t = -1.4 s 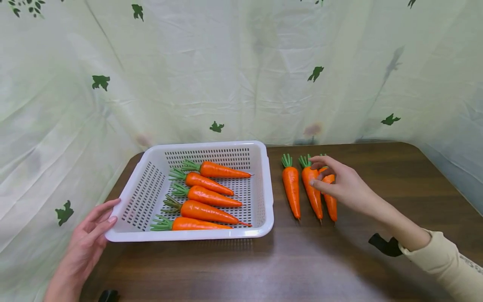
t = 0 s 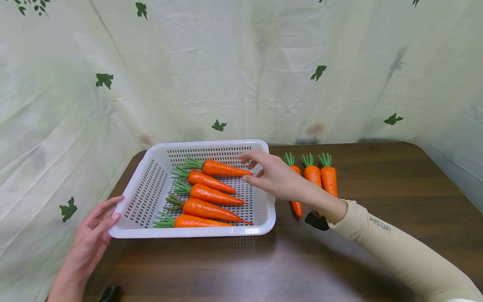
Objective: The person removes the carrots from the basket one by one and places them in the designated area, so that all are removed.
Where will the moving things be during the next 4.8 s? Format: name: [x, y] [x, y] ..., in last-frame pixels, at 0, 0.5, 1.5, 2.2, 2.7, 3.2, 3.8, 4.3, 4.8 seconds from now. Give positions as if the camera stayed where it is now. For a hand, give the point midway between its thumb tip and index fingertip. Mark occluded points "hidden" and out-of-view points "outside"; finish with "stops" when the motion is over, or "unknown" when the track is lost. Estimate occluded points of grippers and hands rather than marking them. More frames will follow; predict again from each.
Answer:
orange carrot with green top: [222, 169] [222, 169] [220, 171] [221, 172] [220, 172] [216, 168] [213, 160] [218, 161] [228, 156]
right hand: [234, 169] [223, 170] [208, 169] [209, 170] [208, 170] [203, 164] [204, 154] [208, 156] [219, 149]

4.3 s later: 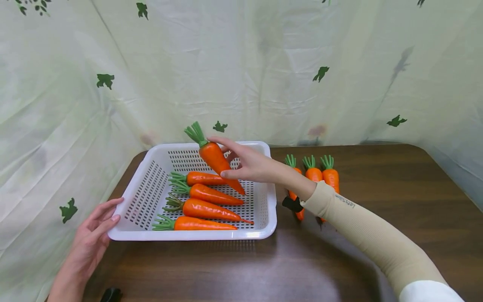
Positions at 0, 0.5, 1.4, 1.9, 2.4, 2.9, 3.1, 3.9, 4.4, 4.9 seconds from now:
orange carrot with green top: [219, 163] [229, 158] [263, 152] [279, 161] [297, 169] [319, 174] [326, 176] [349, 182] [353, 187] [352, 190]
right hand: [208, 157] [220, 151] [253, 143] [270, 150] [289, 158] [311, 164] [318, 165] [341, 171] [347, 175] [344, 180]

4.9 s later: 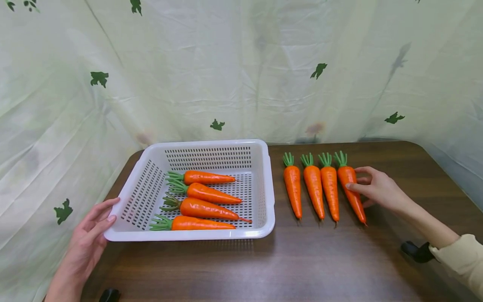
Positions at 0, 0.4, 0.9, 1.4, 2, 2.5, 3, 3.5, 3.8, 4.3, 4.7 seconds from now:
right hand: [342, 178] [340, 179] [336, 179] [342, 177] [338, 167] [315, 170] [296, 180] [272, 177] [257, 169] [229, 154] unknown

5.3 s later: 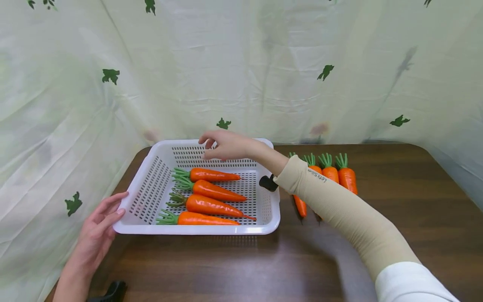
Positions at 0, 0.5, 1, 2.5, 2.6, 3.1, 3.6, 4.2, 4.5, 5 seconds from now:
orange carrot with green top: [210, 175] [210, 175] [209, 175] [206, 173] [204, 171] [194, 164] [191, 158] [192, 155] [203, 150] [231, 153]
right hand: [195, 151] [191, 163] [188, 171] [188, 169] [187, 167] [179, 156] [178, 147] [179, 143] [190, 139] [219, 138]

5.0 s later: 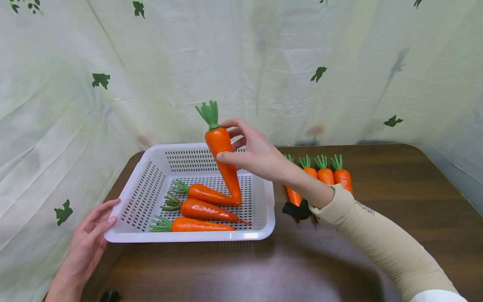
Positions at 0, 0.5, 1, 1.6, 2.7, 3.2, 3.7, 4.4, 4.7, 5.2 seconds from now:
orange carrot with green top: [223, 157] [255, 160] [286, 164] [317, 178] [365, 189] [371, 189] [370, 193] [365, 192] stops
right hand: [211, 142] [243, 146] [274, 149] [299, 158] [344, 168] [354, 171] [354, 177] [351, 177] [355, 174] [349, 166]

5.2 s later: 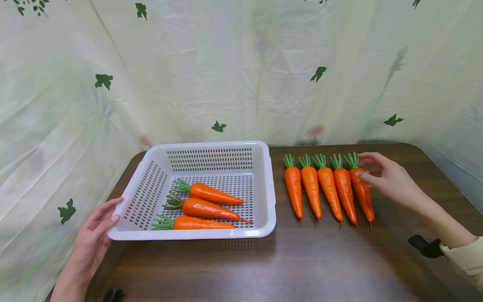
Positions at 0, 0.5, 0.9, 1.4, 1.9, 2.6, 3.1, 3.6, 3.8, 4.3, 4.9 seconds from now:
right hand: [349, 165] [323, 168] [300, 172] [279, 171] [258, 168] [232, 165] [217, 169] [211, 175] [209, 180] [206, 187] [203, 193]

